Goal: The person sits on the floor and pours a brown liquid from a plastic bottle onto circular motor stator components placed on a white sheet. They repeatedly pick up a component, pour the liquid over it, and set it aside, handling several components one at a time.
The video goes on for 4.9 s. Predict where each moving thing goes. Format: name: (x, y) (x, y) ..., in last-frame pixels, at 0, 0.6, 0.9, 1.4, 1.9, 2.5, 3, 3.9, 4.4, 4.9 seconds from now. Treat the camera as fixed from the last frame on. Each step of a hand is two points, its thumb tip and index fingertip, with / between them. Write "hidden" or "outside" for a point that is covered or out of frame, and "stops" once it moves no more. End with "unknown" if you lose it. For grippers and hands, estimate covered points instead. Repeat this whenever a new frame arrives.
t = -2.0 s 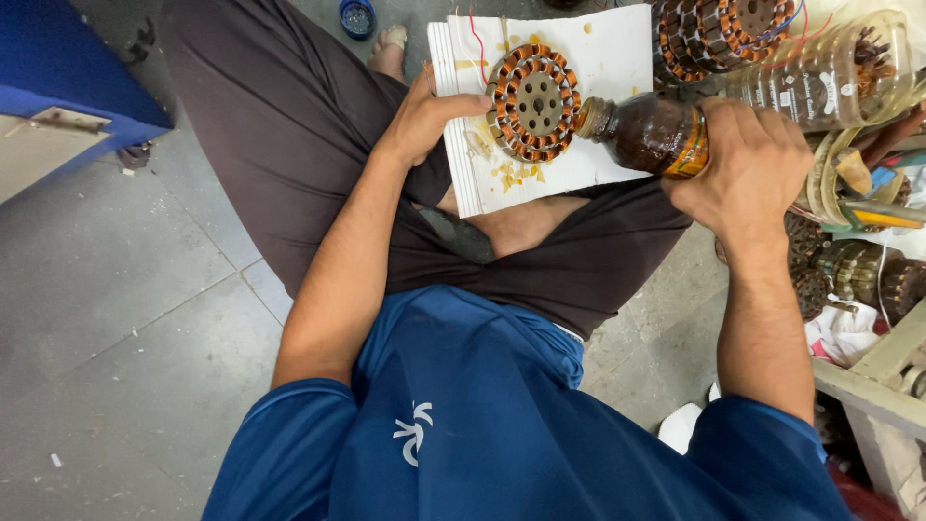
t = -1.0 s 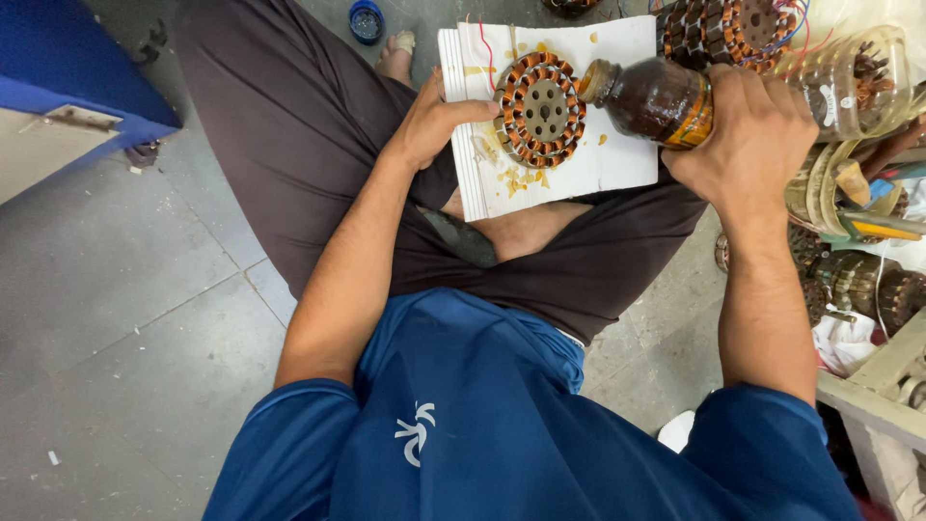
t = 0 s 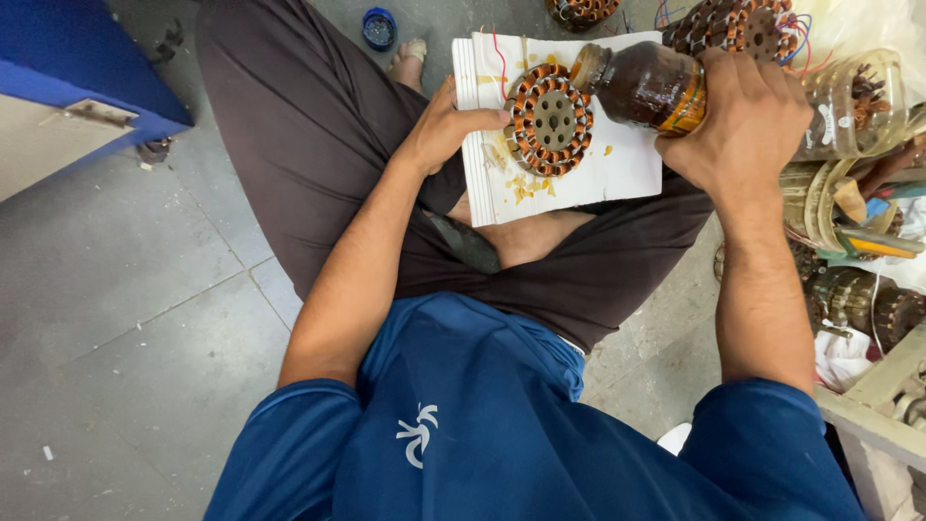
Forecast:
plastic bottle of brown liquid: (654, 87) (628, 80) (631, 77) (618, 85) (608, 105) (606, 140) (619, 165) (636, 178) (711, 174) (748, 187)
left hand: (504, 117)/(511, 95) (502, 119)/(509, 96) (502, 120)/(510, 97) (503, 121)/(509, 100) (503, 121)/(510, 96) (504, 120)/(511, 97) (504, 120)/(509, 96) (503, 115)/(506, 94) (441, 109)/(427, 95) (473, 289)/(476, 269)
right hand: (686, 128)/(706, 78) (678, 116)/(682, 68) (668, 114)/(684, 62) (671, 117)/(675, 57) (646, 123)/(656, 73) (646, 157)/(656, 113) (646, 182)/(659, 139) (662, 197)/(678, 157) (653, 209)/(728, 165) (684, 197)/(737, 175)

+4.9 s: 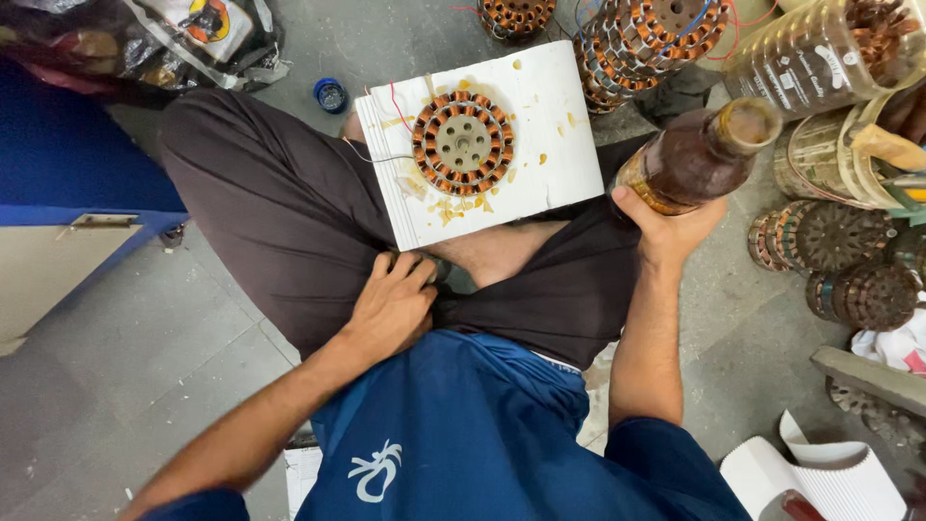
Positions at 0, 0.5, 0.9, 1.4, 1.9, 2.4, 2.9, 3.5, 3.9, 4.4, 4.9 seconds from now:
plastic bottle of brown liquid: (692, 162) (753, 151) (729, 159) (722, 153) (711, 141) (714, 130) (716, 134) (733, 129) (740, 124) (719, 131) (720, 141)
copper-wound stator with light gray center: (463, 143) (463, 143) (463, 143) (483, 130) outside outside outside outside outside hidden hidden
copper-wound stator with dark center: (517, 9) (517, 9) (517, 9) (517, 9) (517, 9) (517, 9) (517, 9) (533, 5) (531, 6) outside (508, 113)
left hand: (431, 313)/(432, 294) (419, 333)/(438, 295) (456, 207)/(510, 80) (470, 185)/(528, 37) outside outside outside (544, 41)/outside (546, 34)/outside outside (538, 158)/(504, 62)
right hand: (621, 186)/(681, 151) (667, 165)/(757, 140) (651, 170)/(735, 142) (648, 165)/(733, 134) (640, 156)/(723, 121) (644, 147)/(726, 114) (643, 149)/(720, 115) (655, 143)/(719, 105) (665, 139)/(731, 95) (648, 151)/(716, 111) (647, 157)/(726, 123)

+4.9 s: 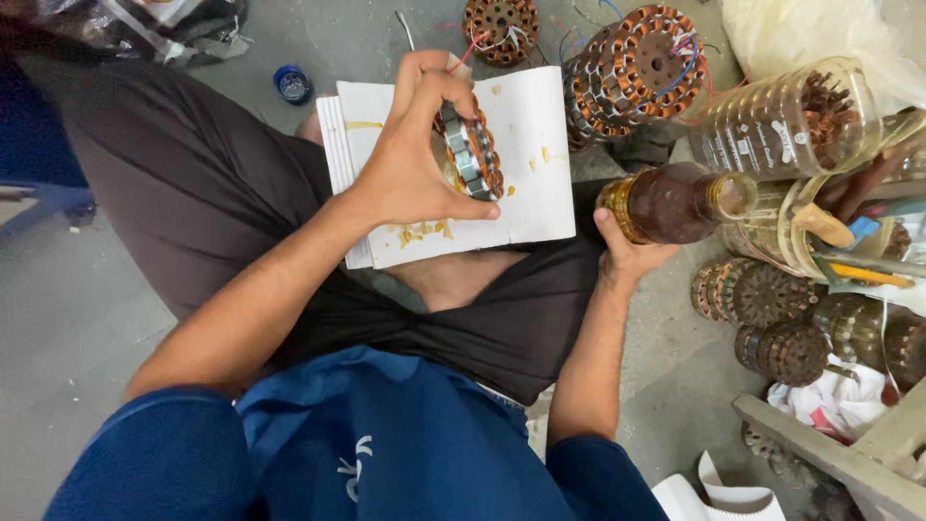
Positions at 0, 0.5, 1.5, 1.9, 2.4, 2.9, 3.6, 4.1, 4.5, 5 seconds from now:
plastic bottle of brown liquid: (670, 204) (673, 202) (581, 165) (508, 149) (488, 151) (499, 140) (513, 125) (531, 128) (522, 127) (534, 134)
stained stack of white sheets: (449, 168) (449, 168) (460, 160) (468, 156) (473, 153) stops
copper-wound stator with dark center: (469, 149) (439, 166) (459, 156) (466, 154) stops
left hand: (493, 208)/(466, 108) (427, 232)/(452, 116) (359, 159)/(388, 138) (394, 170)/(399, 137) (398, 167)/(399, 133) stops
right hand: (601, 210)/(676, 187) (604, 211)/(680, 190) (505, 195)/(574, 146) (512, 189)/(538, 121) (524, 171)/(520, 123) (535, 166)/(529, 111) (550, 153)/(544, 98) (558, 157)/(566, 103) (556, 155)/(559, 103) (561, 159)/(571, 109)

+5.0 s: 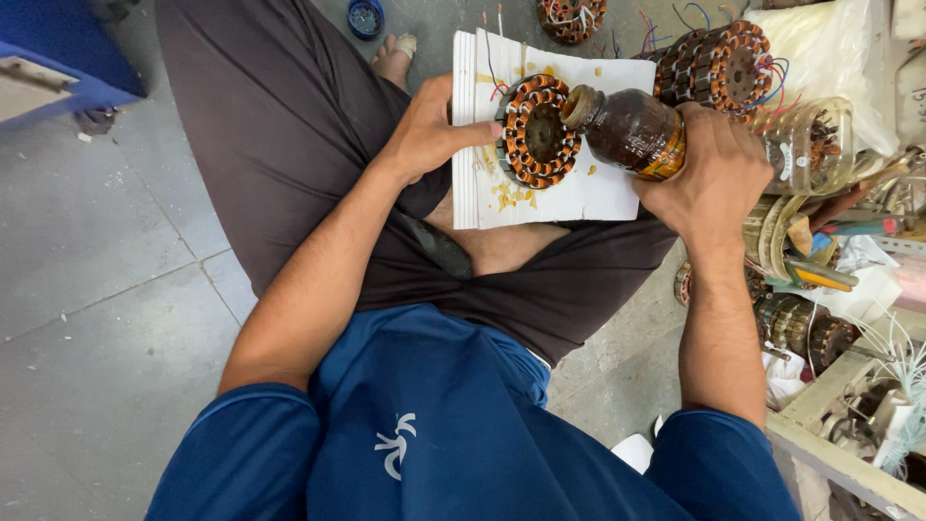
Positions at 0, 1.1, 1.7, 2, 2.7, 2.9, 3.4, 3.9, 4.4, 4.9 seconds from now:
plastic bottle of brown liquid: (632, 132) (637, 165) (634, 181) (626, 185) (605, 180) (606, 175) (600, 155) (606, 134) (615, 126) (605, 121)
right hand: (650, 161)/(682, 117) (648, 196)/(682, 147) (651, 210)/(677, 165) (645, 216)/(671, 166) (631, 207)/(655, 160) (632, 199)/(654, 151) (632, 178)/(654, 130) (640, 163)/(659, 110) (648, 155)/(668, 107) (642, 152)/(661, 96)

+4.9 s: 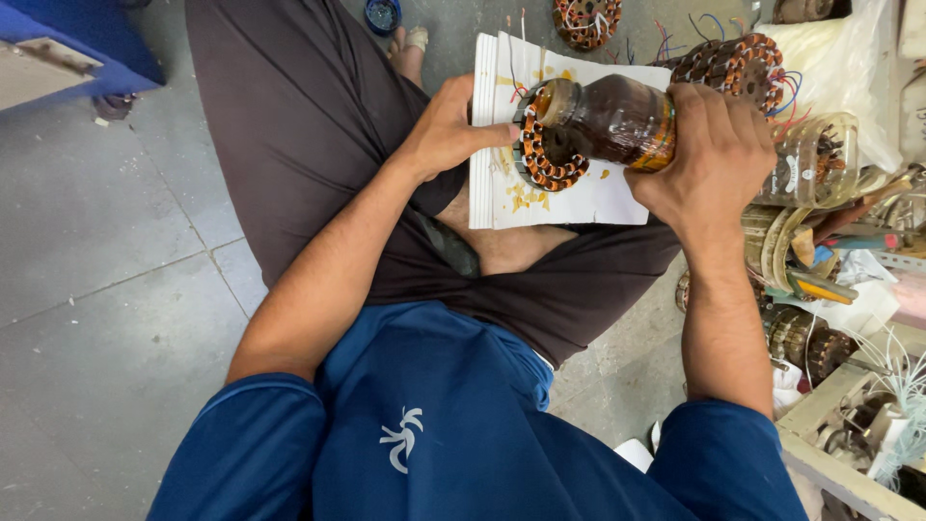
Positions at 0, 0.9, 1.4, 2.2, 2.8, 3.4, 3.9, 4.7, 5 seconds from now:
plastic bottle of brown liquid: (619, 122) (640, 101) (652, 112) (653, 118) (659, 142) (656, 165) (654, 181) (645, 199) (640, 203)
right hand: (654, 153)/(677, 99) (673, 141)/(697, 87) (680, 152)/(707, 103) (679, 157)/(707, 108) (679, 176)/(708, 133) (672, 200)/(698, 153) (671, 212)/(698, 171) (663, 230)/(691, 186) (657, 229)/(681, 186)

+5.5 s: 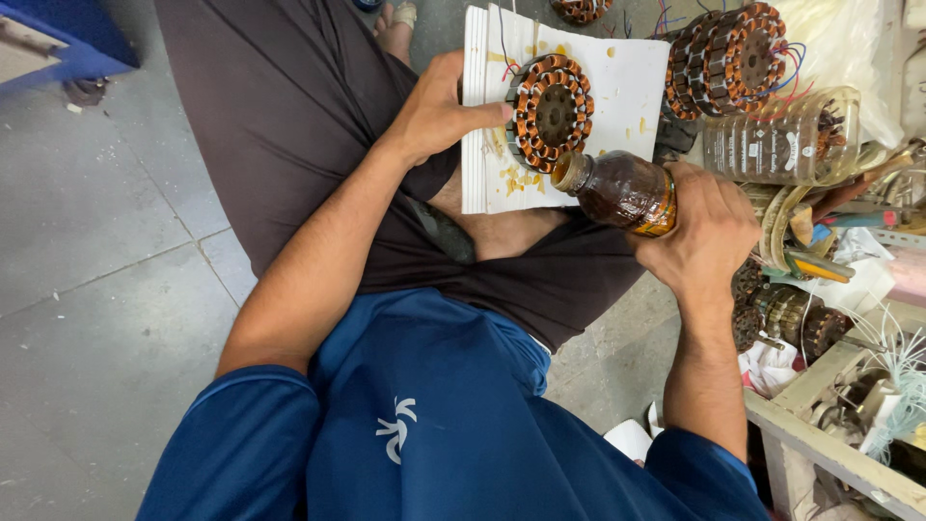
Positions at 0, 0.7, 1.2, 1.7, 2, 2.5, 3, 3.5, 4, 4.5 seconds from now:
plastic bottle of brown liquid: (625, 191) (610, 182) (595, 170) (596, 148) (601, 135) (604, 111) (610, 101) (725, 128) (705, 235) (702, 219)
left hand: (508, 113)/(510, 78) (509, 113)/(508, 76) (507, 115)/(508, 78) (509, 114)/(508, 78) (508, 114)/(508, 78) (510, 115)/(508, 76) (506, 112)/(507, 75) (498, 100)/(497, 58) (465, 72)/(449, 20) (561, 207)/(644, 62)
right hand: (642, 216)/(668, 174) (628, 214)/(652, 164) (616, 203)/(641, 156) (619, 178)/(645, 133) (628, 169)/(651, 120) (634, 144)/(660, 95) (642, 135)/(663, 83) (647, 165)/(733, 132) (644, 226)/(705, 215) (646, 215)/(697, 200)

